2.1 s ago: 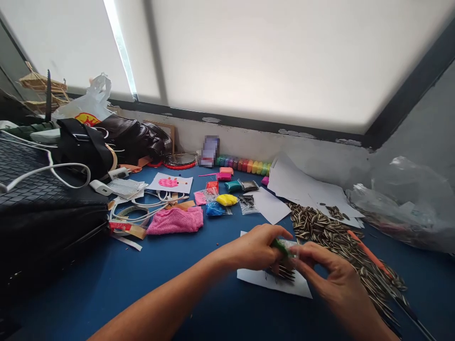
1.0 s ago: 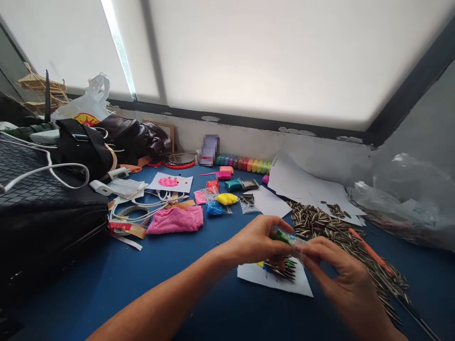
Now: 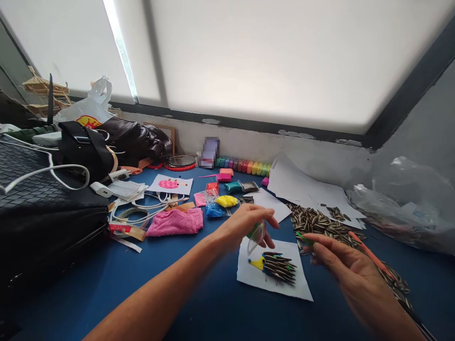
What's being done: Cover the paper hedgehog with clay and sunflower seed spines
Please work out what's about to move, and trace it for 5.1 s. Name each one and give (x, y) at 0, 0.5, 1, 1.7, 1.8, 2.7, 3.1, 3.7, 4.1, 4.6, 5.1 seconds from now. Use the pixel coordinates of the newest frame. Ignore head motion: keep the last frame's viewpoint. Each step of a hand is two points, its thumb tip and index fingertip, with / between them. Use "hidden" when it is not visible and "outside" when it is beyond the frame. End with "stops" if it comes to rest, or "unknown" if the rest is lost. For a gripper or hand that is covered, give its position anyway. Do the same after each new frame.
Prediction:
small bag of green clay: (256, 236) (277, 272) (273, 263) (268, 257) (267, 258) (278, 280) (282, 276) (284, 277) (285, 272) (279, 275) (270, 269)
small piece of green clay: (300, 237) (300, 252) (301, 250) (302, 246) (304, 252) hidden hidden hidden hidden hidden (303, 239)
left hand: (274, 217)/(280, 228) (308, 250)/(308, 268) (311, 246)/(299, 254) (300, 238)/(301, 245) (300, 238)/(303, 246) (320, 253)/(308, 279) (318, 242)/(313, 269) (318, 244)/(310, 268) (316, 240)/(306, 256) (316, 247)/(310, 266) (306, 232)/(314, 268)
right hand: (312, 244)/(300, 237) (302, 257)/(300, 255) (308, 257)/(293, 244) (316, 252)/(312, 260) (313, 252)/(308, 252) (298, 258)/(300, 259) (304, 260)/(298, 252) (304, 257)/(297, 249) (306, 253)/(294, 244) (304, 254)/(297, 243) (304, 256)/(303, 238)

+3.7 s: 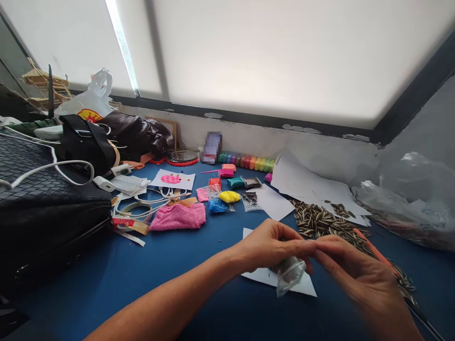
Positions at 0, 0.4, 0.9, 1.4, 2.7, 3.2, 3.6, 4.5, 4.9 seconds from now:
small bag of green clay: (289, 273) (290, 268) (284, 271) (275, 265) (281, 275) (277, 273) (263, 242) (288, 235) (291, 240)
small piece of green clay: hidden hidden hidden (309, 235) hidden hidden (290, 262) stops
left hand: (326, 241)/(316, 265) (324, 236)/(312, 253) (324, 244)/(316, 263) (314, 228)/(320, 265) (328, 261)/(317, 266) (327, 254)/(316, 273) (290, 219)/(290, 228) (285, 229)/(295, 215) (276, 241)/(296, 225)
right hand: (310, 254)/(303, 246) (312, 250)/(300, 241) (310, 251)/(302, 239) (309, 253)/(309, 235) (319, 253)/(314, 254) (309, 260)/(306, 257) (292, 262)/(290, 266) (306, 248)/(302, 261) (305, 247)/(302, 250)

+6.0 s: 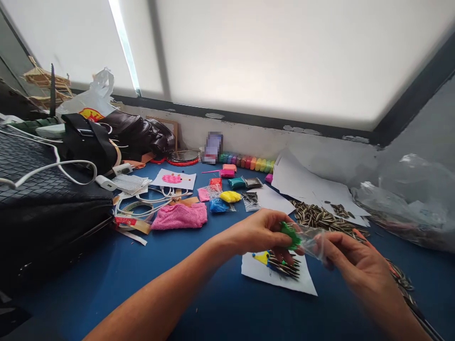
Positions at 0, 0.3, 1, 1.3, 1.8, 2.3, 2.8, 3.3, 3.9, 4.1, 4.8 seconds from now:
left hand: (295, 243)/(299, 237) (296, 239)/(289, 233) (307, 247)/(295, 246) (304, 247)/(301, 243) (315, 241)/(300, 245) (309, 252)/(295, 239) (300, 250)/(294, 241) (302, 247)/(294, 238) (306, 254)/(298, 241) (307, 251)/(302, 247) (301, 242)/(300, 243)
right hand: (317, 238)/(318, 247) (315, 248)/(322, 252) (308, 246)/(300, 246) (311, 246)/(303, 254) (316, 246)/(308, 254) (308, 252)/(296, 250) (302, 255)/(295, 253) (304, 252)/(297, 249) (305, 251)/(304, 257) (307, 250)/(306, 252) (310, 249)/(307, 248)

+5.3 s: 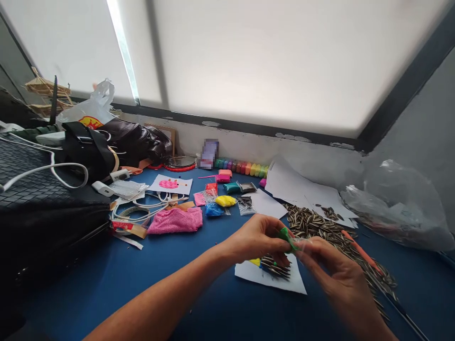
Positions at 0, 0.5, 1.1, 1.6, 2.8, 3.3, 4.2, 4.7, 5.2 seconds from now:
small bag of green clay: (291, 241) (297, 233) (278, 229) (281, 226) (265, 215) (267, 216) (245, 209) (238, 217) (235, 217)
small piece of green clay: hidden (314, 242) hidden hidden hidden hidden (295, 259) (297, 258) (295, 254)
left hand: (302, 253)/(294, 244) (299, 237)/(289, 233) (267, 221)/(273, 219) (294, 224)/(276, 224) (277, 223)/(274, 214) (279, 224)/(276, 215) (250, 218)/(248, 211) (241, 213)/(236, 214) (249, 206)/(250, 204)
right hand: (294, 252)/(290, 248) (317, 242)/(313, 251) (319, 242)/(317, 254) (307, 246)/(294, 244) (300, 250)/(309, 276) (294, 258)/(289, 262) (293, 259)/(288, 260) (293, 258)/(291, 261) (295, 257)/(290, 252)

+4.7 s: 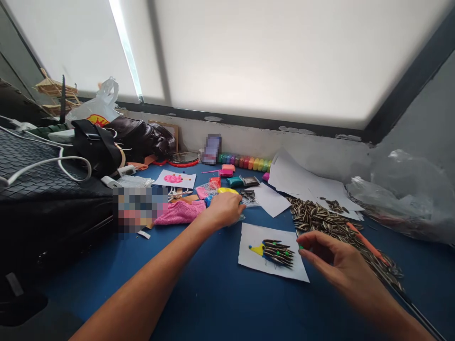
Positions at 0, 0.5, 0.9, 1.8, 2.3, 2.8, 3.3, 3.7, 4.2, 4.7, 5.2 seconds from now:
small piece of green clay: (300, 247) (298, 244) (303, 241) (297, 247) (290, 253) stops
left hand: (244, 205)/(239, 207) (252, 198)/(253, 197) (312, 249)/(304, 263) (296, 231)/(290, 247) (281, 228)/(283, 235) (281, 230)/(283, 236) (246, 215)/(250, 220) (243, 220)/(247, 221) (241, 222)/(246, 225) stops
right hand: (296, 246)/(294, 250) (298, 245)/(293, 242) (296, 247)/(305, 256) (297, 248)/(299, 255) (294, 259)/(292, 266) (292, 259)/(290, 267) (306, 248)/(302, 253) (300, 244)/(298, 252) (296, 242)/(300, 255) (294, 243)/(302, 255) (289, 246)/(297, 257)

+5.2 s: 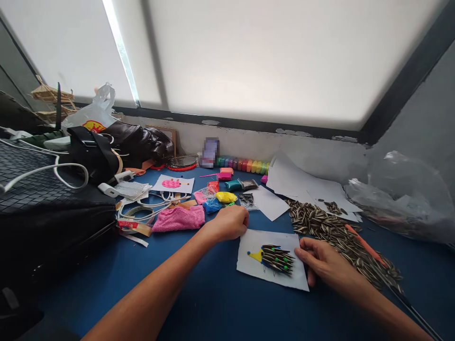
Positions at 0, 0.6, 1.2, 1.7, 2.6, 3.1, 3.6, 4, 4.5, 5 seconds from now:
paper hedgehog with seed spines: (272, 259) (278, 257) (283, 247) (278, 256) (282, 264) stops
small bag of black clay: (247, 200) (247, 200) (247, 200) (247, 200) (247, 200) (247, 197) (254, 189) (280, 212) (294, 224) (282, 227)
bag of yellow clay: (226, 197) (226, 197) (238, 201) (239, 202) (224, 196) stops
small piece of green clay: (288, 259) (292, 258) (300, 249) (292, 257) (296, 263) stops
left hand: (239, 228)/(244, 230) (227, 194)/(227, 186) (236, 204)/(230, 202) (237, 207)/(235, 204) (243, 205)/(248, 200) (242, 201)/(245, 204) (256, 191)/(253, 195) (278, 225)/(273, 226) (296, 232)/(289, 232) (299, 230)/(289, 229)
right hand: (288, 251)/(297, 261) (290, 258)/(294, 262) (298, 245)/(300, 254) (291, 255)/(303, 264) (304, 249)/(303, 251) (306, 247)/(305, 253) (303, 239)/(304, 249) (290, 238)/(291, 246) (297, 225)/(297, 233) (299, 236)/(307, 244)

